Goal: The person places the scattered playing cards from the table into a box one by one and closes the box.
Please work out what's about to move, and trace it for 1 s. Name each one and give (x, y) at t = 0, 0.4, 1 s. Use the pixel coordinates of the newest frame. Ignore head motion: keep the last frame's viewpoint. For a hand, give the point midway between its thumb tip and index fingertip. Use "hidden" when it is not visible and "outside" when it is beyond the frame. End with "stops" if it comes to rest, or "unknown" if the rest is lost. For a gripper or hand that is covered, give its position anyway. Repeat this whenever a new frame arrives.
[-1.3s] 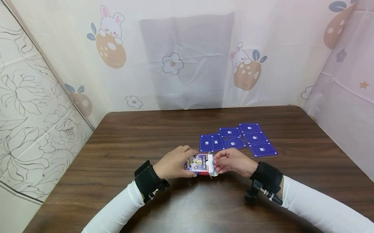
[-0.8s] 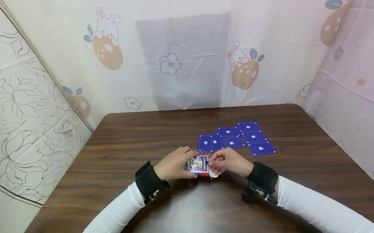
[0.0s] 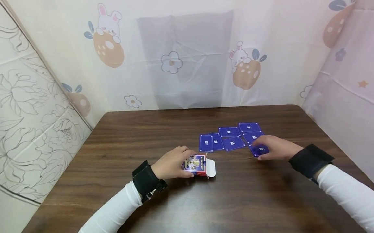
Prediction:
right hand: (261, 154) (270, 150) (273, 148)

